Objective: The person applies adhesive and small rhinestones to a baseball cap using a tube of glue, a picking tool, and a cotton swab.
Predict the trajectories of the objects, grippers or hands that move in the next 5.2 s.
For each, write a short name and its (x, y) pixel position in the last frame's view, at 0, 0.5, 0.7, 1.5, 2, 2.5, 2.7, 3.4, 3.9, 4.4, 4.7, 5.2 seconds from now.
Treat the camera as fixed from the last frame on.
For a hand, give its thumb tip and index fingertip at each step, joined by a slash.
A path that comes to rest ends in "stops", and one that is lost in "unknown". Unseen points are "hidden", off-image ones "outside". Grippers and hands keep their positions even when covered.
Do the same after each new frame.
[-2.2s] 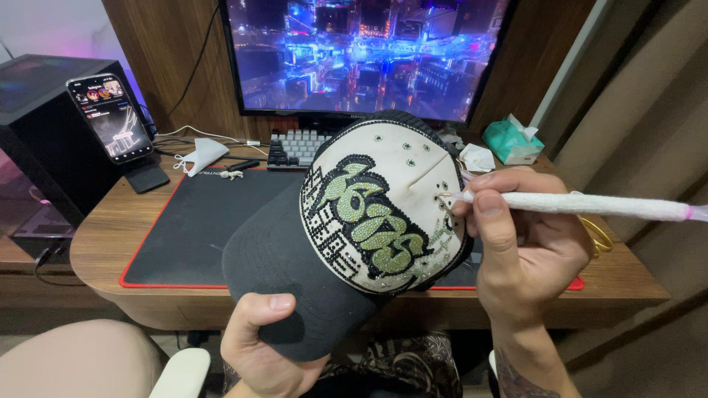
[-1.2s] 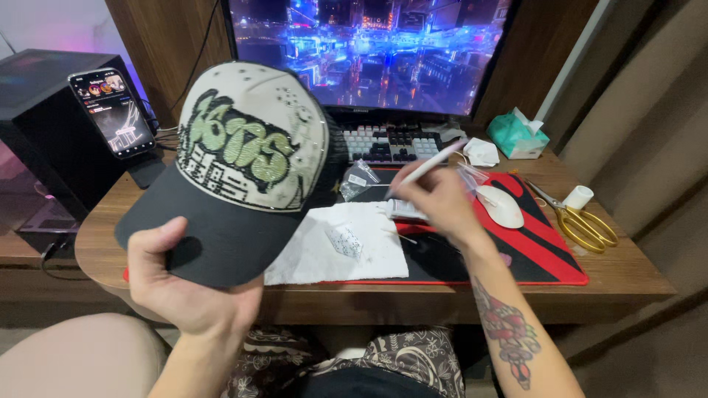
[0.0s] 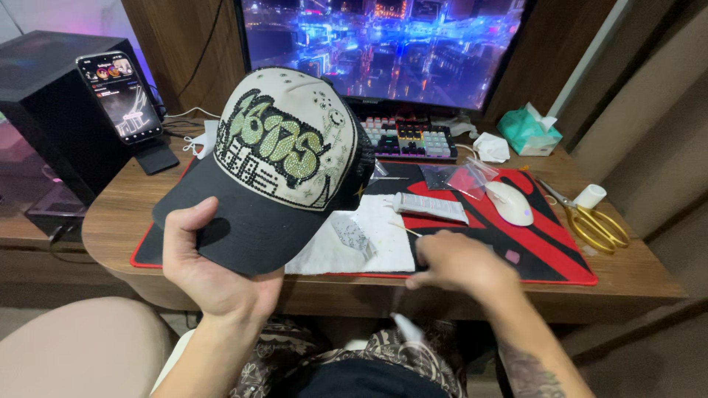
black and cream baseball cap: (271, 168) (265, 157) (259, 157) (262, 161) (304, 179) (372, 219) (378, 224) (377, 224) (378, 226) (377, 225) stops
white rhinestone picker pen with pink ends: (407, 328) (409, 303) (410, 292) (413, 244) stops
thin metal picking tool: hidden (452, 241) (452, 241) hidden hidden (605, 201) (630, 219) (609, 220) (605, 221) (615, 208) (588, 205) (588, 205)
left hand: (207, 202)/(208, 156) (195, 198)/(202, 165) (188, 198)/(195, 161) (194, 197)/(200, 157) (234, 213)/(241, 178) (277, 263)/(300, 215) (277, 267)/(309, 227) stops
right hand: (411, 289)/(426, 266) (375, 370)/(384, 350) (400, 351)/(392, 351) (439, 225)/(436, 224) (470, 207)/(472, 213) (573, 202)/(584, 191) (588, 197)/(596, 207) (575, 210)/(578, 211) (566, 210)/(574, 213) (583, 204)/(587, 205) (561, 207)/(561, 199) (557, 203)/(560, 201)

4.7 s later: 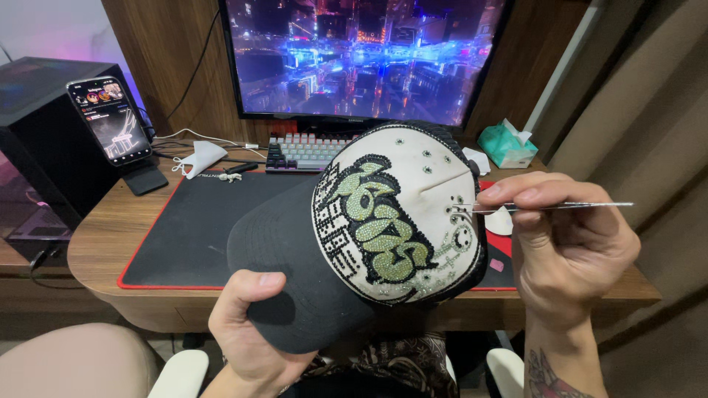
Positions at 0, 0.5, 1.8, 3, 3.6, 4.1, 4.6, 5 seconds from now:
black and cream baseball cap: (360, 232) (360, 231) (248, 175) (264, 184) (264, 184) (273, 189) (287, 189) (298, 191)
thin metal picking tool: (551, 207) (550, 207) (398, 216) (423, 250) stops
B-7000 glue tube: (403, 215) (403, 215) (403, 215) (403, 215) (395, 216) (390, 216) (412, 191) (447, 158)
left hand: (271, 279)/(295, 236) (271, 280)/(297, 240) (157, 216)/(174, 177) (183, 215)/(195, 173) (193, 215)/(202, 174) (207, 215)/(214, 183) (209, 216)/(222, 190) (220, 223)/(233, 194)
right hand: (526, 209)/(527, 203) (523, 206)/(527, 204) (384, 222)/(385, 227) (415, 229)/(419, 221) (383, 227)/(390, 223) (398, 225)/(392, 205) (413, 209)/(415, 179) (444, 168)/(442, 155)

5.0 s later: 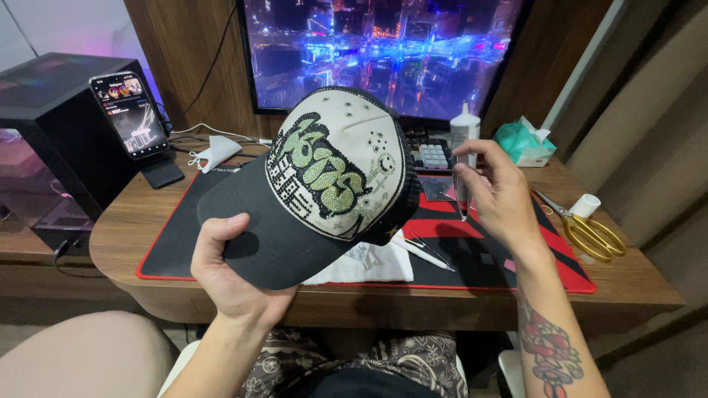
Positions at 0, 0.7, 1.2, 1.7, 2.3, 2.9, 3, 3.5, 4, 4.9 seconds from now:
black and cream baseball cap: (313, 186) (346, 205) (384, 238) (390, 240) stops
B-7000 glue tube: (465, 155) (641, 204) (663, 204) (657, 212) (650, 209) (649, 208) (648, 208) (647, 208) (642, 208) (639, 214)
left hand: (237, 216)/(250, 188) (259, 225)/(281, 196) (293, 260)/(326, 233) (293, 271)/(326, 235) (296, 273)/(328, 239) (296, 272)/(330, 238) (297, 273)/(332, 241) stops
right hand: (459, 165)/(457, 152) (594, 196)/(626, 128) (646, 212)/(572, 193) (613, 223)/(564, 213) (602, 222)/(563, 210) (605, 219)/(564, 206) (605, 219)/(563, 202) (608, 218)/(562, 203) (600, 219)/(559, 205) (604, 228)/(567, 207)

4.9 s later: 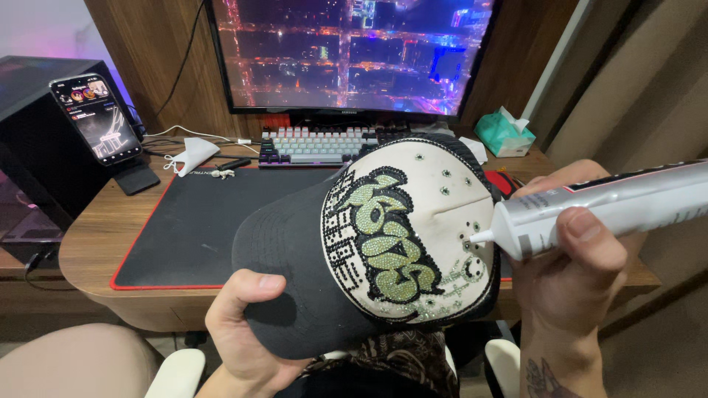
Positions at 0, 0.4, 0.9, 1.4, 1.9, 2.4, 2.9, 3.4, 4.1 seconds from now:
right hand: (572, 223)/(538, 202) (571, 224)/(547, 204) (563, 221)/(529, 199) (565, 210)/(526, 200) (561, 213)/(521, 203) (560, 216)/(526, 199) (565, 218)/(540, 196) (563, 217)/(540, 211) (564, 210)/(572, 202)

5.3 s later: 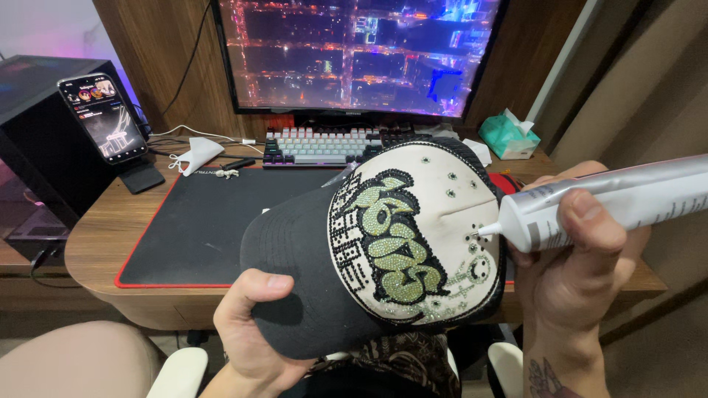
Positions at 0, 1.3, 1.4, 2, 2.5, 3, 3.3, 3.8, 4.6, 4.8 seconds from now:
black and cream baseball cap: (374, 244) (249, 166) (253, 166) (262, 169) (268, 171) (276, 177) (278, 178) (305, 192) (361, 227) (367, 233)
B-7000 glue tube: (608, 200) (456, 166) (445, 176) (404, 200) (392, 209) (392, 209) (392, 209) hidden hidden hidden
cotton swab: hidden (401, 237) (401, 237) (401, 237) hidden hidden hidden hidden (596, 249) (583, 251)
left hand: (279, 282)/(316, 247) (158, 192)/(183, 163) (162, 192)/(189, 160) (175, 195)/(198, 169) (177, 195)/(202, 171) (191, 198)/(208, 168) (191, 201)/(209, 171) (209, 220)/(234, 182) (244, 279)/(282, 231) (247, 283)/(290, 241)
right hand: (578, 202)/(559, 201) (433, 169)/(486, 115) (423, 178)/(434, 150) (395, 214)/(409, 191) (382, 237)/(388, 232) (402, 232)/(402, 234) (398, 206)/(400, 207) (447, 203)/(445, 180) (570, 261)/(562, 233) (547, 248)/(550, 234)

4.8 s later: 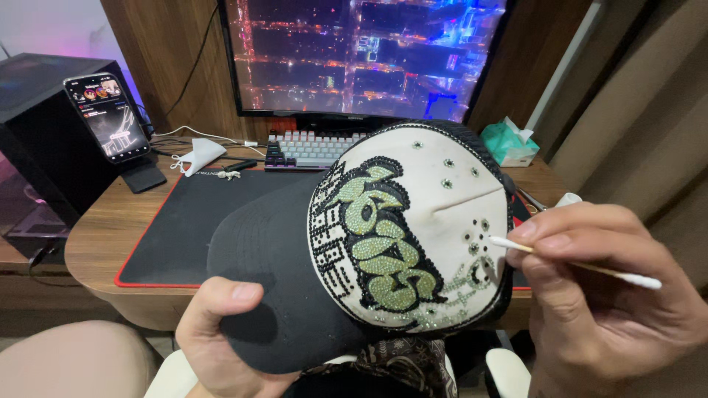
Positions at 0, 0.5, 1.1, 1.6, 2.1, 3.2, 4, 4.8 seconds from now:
cotton swab: (575, 262) (567, 277) (556, 276) (551, 276) (550, 277) (546, 264) (551, 269) (565, 263)
left hand: (245, 289)/(289, 247) (244, 297)/(283, 245) (247, 296)/(286, 245) (249, 297)/(286, 244) (250, 295)/(290, 246) (255, 293)/(290, 245) (254, 294)/(289, 245) (259, 285)/(301, 243)
right hand: (540, 259)/(544, 246) (538, 267)/(543, 263) (526, 259)/(534, 257) (519, 261)/(529, 256) (520, 266)/(527, 257) (511, 236)/(521, 242) (517, 244)/(521, 251) (532, 246)/(529, 242)

